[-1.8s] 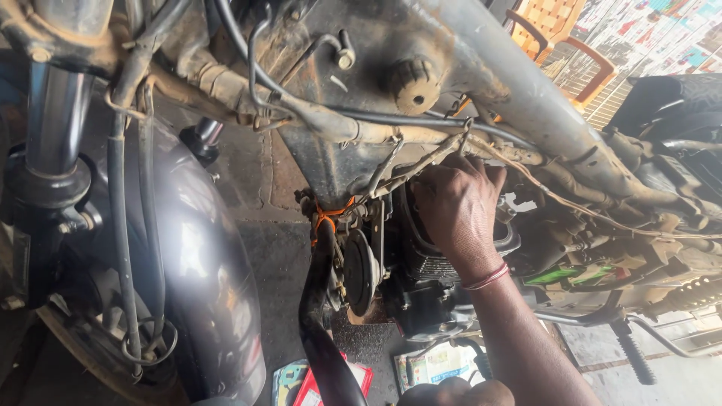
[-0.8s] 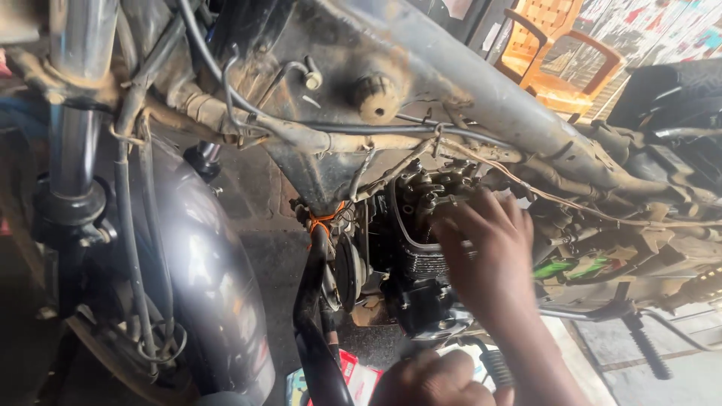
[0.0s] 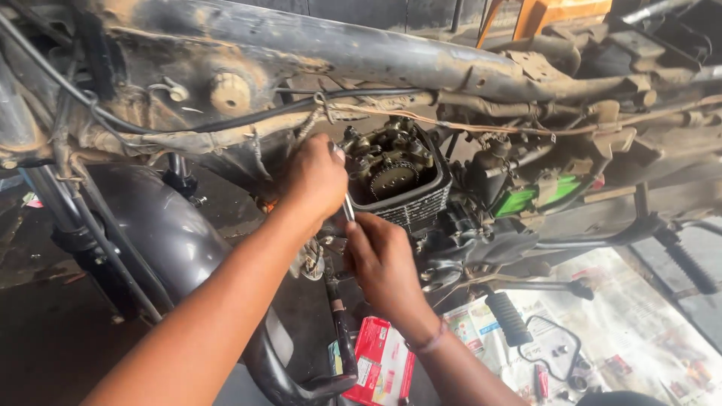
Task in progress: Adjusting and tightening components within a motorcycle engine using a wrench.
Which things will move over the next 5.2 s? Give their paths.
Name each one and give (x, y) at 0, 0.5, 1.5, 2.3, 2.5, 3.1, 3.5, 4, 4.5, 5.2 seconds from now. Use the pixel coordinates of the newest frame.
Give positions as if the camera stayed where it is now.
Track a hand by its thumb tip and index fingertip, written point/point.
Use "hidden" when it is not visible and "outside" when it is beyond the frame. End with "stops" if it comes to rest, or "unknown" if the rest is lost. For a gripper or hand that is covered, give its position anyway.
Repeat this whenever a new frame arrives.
silver ring wrench: (351, 220) (348, 204) (344, 207) (337, 205) (350, 203) (346, 204) (360, 199) (370, 202) (371, 205) (361, 201)
left hand: (342, 153)/(333, 150) (345, 135)/(341, 134) (345, 136)/(333, 139) (351, 139)/(338, 139) (352, 137)/(339, 138) (356, 141)/(342, 139) stops
right hand: (350, 227)/(338, 232) (350, 208)/(344, 220) (345, 209)/(344, 197) (338, 208)/(347, 193) (352, 200)/(352, 191) (345, 194)/(345, 184) (362, 192)/(349, 188) (374, 196)/(356, 198) (371, 204)/(353, 204) (361, 201)/(351, 210)

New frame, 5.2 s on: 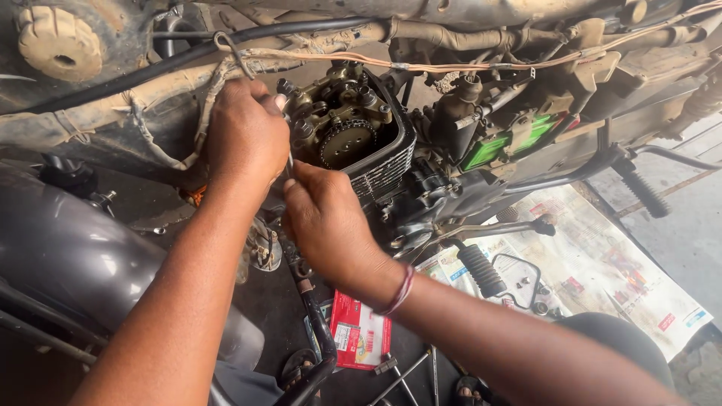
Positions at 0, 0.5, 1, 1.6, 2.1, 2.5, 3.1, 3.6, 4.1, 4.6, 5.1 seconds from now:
silver ring wrench: (291, 178) (277, 180) (267, 182) (271, 181) (289, 178) (293, 178) (292, 176) (275, 186) (279, 184) (301, 172) (300, 171)
right hand: (284, 183)/(276, 194) (269, 188)/(255, 196) (260, 182)/(250, 176) (272, 185)/(254, 180) (291, 177)/(275, 170) (294, 179)/(284, 168) (290, 182)/(279, 168) (265, 194)/(257, 179) (276, 190)/(266, 194) (299, 168)/(293, 173) (293, 175)/(278, 188)

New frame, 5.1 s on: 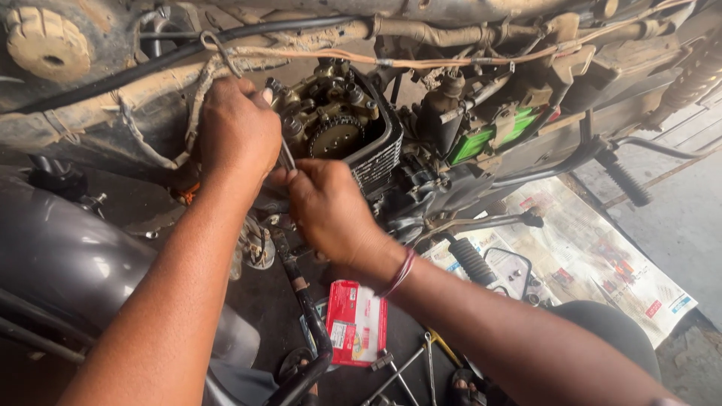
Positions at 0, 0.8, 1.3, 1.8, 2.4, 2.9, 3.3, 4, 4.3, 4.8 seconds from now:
silver ring wrench: (293, 171) (291, 193) (410, 329) (420, 325) (416, 329) (410, 328) (318, 233) (264, 186) (265, 186) (253, 193)
left hand: (266, 92)/(254, 94) (254, 82)/(243, 89) (268, 123)/(262, 128) (265, 124)/(266, 128) (264, 118)/(266, 125) (267, 120)/(267, 127) (246, 75)/(252, 85) (238, 89)/(241, 87) (242, 89)/(246, 89) (249, 85)/(246, 92)
right hand: (286, 175)/(271, 189) (293, 186)/(272, 208) (415, 336)/(396, 347) (426, 332)/(413, 340) (420, 335)/(407, 343) (411, 338)/(401, 345) (319, 246)/(298, 265) (253, 190)/(254, 210) (255, 190)/(253, 208) (239, 191)/(238, 184)

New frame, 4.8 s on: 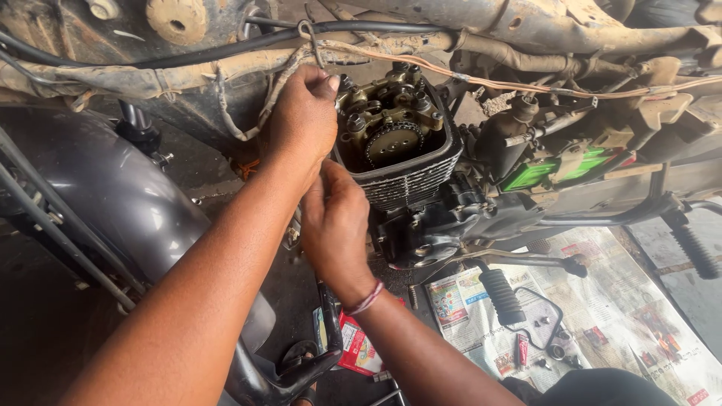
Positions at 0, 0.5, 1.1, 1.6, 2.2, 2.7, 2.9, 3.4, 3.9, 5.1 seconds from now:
silver ring wrench: (318, 175) (327, 166) (330, 174) (353, 184) (363, 178) (355, 173) (334, 179) (332, 178) (335, 171) hidden
left hand: (337, 76)/(331, 81) (343, 80)/(336, 82) (344, 84)/(341, 86) (346, 84)/(341, 83) (353, 84)/(351, 88) (350, 83)/(344, 86) (347, 82)/(343, 89) (347, 84)/(344, 89) (348, 83)/(344, 87) (344, 83)/(338, 91)
right hand: (311, 169)/(309, 163) (321, 170)/(321, 165) (330, 173)/(311, 172) (354, 185)/(345, 164) (365, 183)/(352, 195) (353, 186)/(341, 194) (324, 190)/(315, 189) (324, 189)/(326, 154) (333, 192)/(326, 158) (309, 191)/(320, 159)

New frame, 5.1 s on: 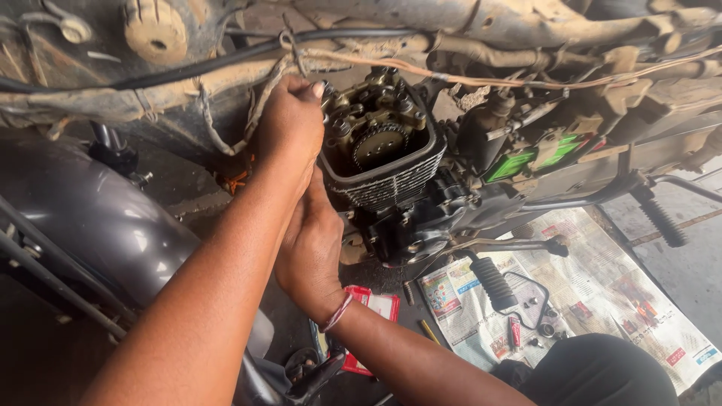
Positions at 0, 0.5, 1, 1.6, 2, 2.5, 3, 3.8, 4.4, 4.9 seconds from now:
silver ring wrench: hidden (344, 167) (322, 182) (370, 252) (435, 327) (434, 324) (432, 331) (427, 332) stops
left hand: (321, 83)/(316, 92) (322, 83)/(319, 89) (325, 83)/(320, 89) (323, 96)/(318, 99) (324, 115)/(321, 122) (326, 113)/(324, 116) (321, 115)/(324, 120) stops
right hand: (296, 193)/(304, 160) (348, 165)/(335, 153) (320, 189)/(305, 181) (380, 262)/(350, 257) (441, 335)/(418, 326) (442, 331)/(425, 322) (439, 336)/(418, 330) (435, 338)/(414, 331) (431, 340)/(412, 333) (431, 341)/(415, 338)

